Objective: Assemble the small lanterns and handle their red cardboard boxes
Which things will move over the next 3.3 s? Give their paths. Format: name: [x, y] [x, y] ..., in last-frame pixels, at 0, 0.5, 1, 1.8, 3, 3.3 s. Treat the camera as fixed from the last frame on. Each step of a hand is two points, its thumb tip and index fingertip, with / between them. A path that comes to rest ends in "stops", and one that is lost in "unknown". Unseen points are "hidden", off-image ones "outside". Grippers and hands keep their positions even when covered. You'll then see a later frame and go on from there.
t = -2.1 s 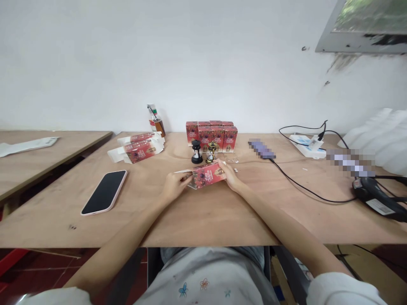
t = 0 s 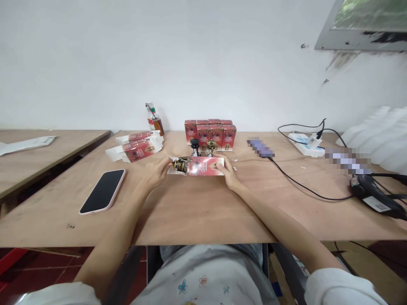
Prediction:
red cardboard lantern box: [205, 166] [212, 161] [227, 145] [233, 138] [225, 151] [226, 155]
round gold lantern with wire handle: [185, 165] [177, 161] [174, 159] [180, 168] [185, 167] [185, 167]
left hand: [168, 164]/[169, 165] [155, 159]/[155, 163] [155, 158]/[155, 161] [167, 159]/[166, 163] [209, 177]/[207, 162] [207, 177]/[201, 165]
right hand: [217, 164]/[216, 156] [226, 157]/[225, 156] [246, 148]/[236, 146] [240, 150]/[235, 150] [219, 167]/[219, 160] [214, 174]/[218, 165]

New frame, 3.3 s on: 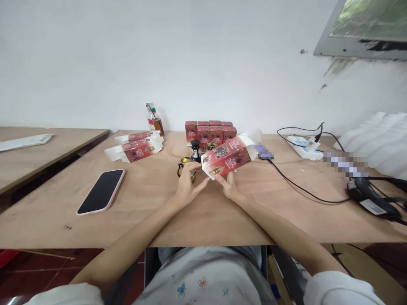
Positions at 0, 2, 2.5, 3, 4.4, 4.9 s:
red cardboard lantern box: [227, 157] [231, 152] [232, 152] [231, 152] [214, 177] [132, 110]
left hand: [208, 179]/[202, 166] [209, 189]/[213, 184] [209, 185]/[209, 181] [208, 185]/[208, 183] [213, 192]/[213, 193] [127, 122]/[121, 118]

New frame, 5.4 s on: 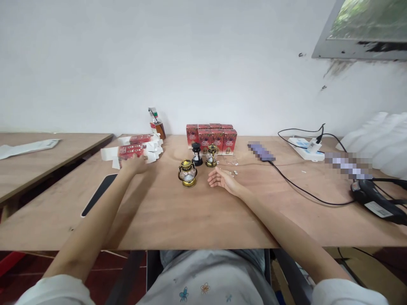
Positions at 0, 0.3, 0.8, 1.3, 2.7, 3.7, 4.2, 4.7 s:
round gold lantern with wire handle: [188, 173] [188, 173] [198, 173] [196, 172] [194, 176] stops
left hand: [151, 162]/[146, 159] [164, 159]/[161, 155] [203, 183]/[200, 172] [198, 182]/[195, 169] [190, 169]/[190, 169] [192, 172]/[191, 173] stops
right hand: [215, 167]/[211, 176] [206, 182]/[208, 179] [205, 185]/[203, 176] [205, 186]/[201, 180] [211, 171]/[208, 169] [205, 183]/[206, 174] stops

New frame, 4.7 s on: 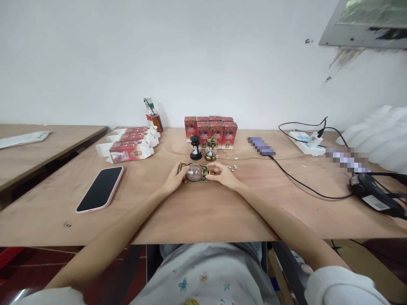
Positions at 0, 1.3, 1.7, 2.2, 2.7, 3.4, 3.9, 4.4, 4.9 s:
round gold lantern with wire handle: [194, 173] [192, 170] [186, 164] [188, 166] [189, 166] [189, 167] [189, 167] [182, 166] [188, 174]
left hand: [191, 167]/[189, 167] [188, 166]/[186, 165] [181, 160]/[180, 161] [182, 161]/[182, 161] [183, 161]/[182, 161] [184, 161]/[182, 161] [185, 162]/[183, 162] [180, 161]/[176, 152] [196, 178]/[192, 160]
right hand: [205, 178]/[207, 168] [204, 175]/[204, 168] [210, 175]/[210, 170] [238, 151]/[240, 153] [238, 155]/[235, 154] [231, 158]/[231, 156] [230, 160]/[230, 159] [233, 155]/[233, 156] [205, 176]/[204, 174]

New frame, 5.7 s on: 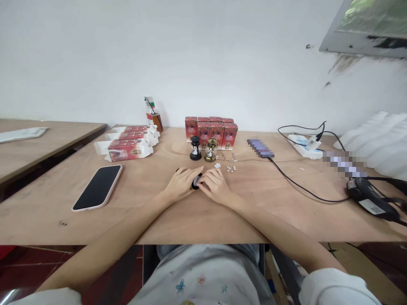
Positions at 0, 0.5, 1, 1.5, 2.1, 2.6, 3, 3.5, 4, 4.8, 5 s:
small white battery cover: [193, 174] [195, 174] [195, 174] [194, 174] [197, 178] [197, 179] [197, 181] [198, 181] [199, 181] [218, 170] [218, 170]
left hand: [200, 185]/[204, 169] [196, 179]/[193, 171] [195, 180]/[193, 171] [195, 181]/[193, 171] [197, 182]/[195, 173] [197, 183]/[195, 174] [196, 184]/[195, 176] [196, 183]/[195, 176] [197, 183]/[196, 175] [196, 181]/[193, 172] [195, 181]/[193, 172]
right hand: [198, 183]/[198, 185] [206, 176]/[204, 177] [222, 156]/[222, 159] unknown

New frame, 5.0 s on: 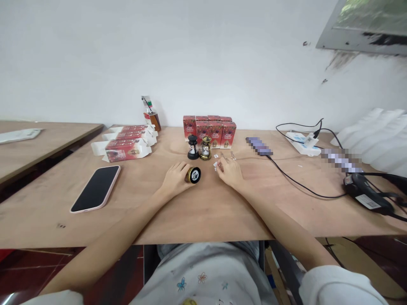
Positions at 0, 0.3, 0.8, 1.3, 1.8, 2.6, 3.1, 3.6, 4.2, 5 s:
round gold lantern with wire handle: [191, 175] [191, 176] [193, 180] [193, 180] [193, 178] [191, 174] [190, 174] [189, 172] [185, 171] [173, 159]
left hand: [194, 180]/[192, 171] [197, 181]/[194, 172] [199, 184]/[197, 175] [200, 184]/[197, 175] [199, 183]/[196, 174] [196, 179]/[193, 170] [192, 175]/[196, 169] [190, 173]/[199, 171] [183, 171]/[190, 165] [175, 163]/[174, 154]
right hand: [217, 166]/[216, 167] [199, 179]/[199, 180] [198, 183]/[199, 184] [198, 184]/[200, 184] [198, 182]/[198, 182] [207, 173]/[209, 175] [199, 185]/[195, 188] [200, 181]/[201, 187] [234, 159]/[234, 164] [223, 163]/[225, 159]

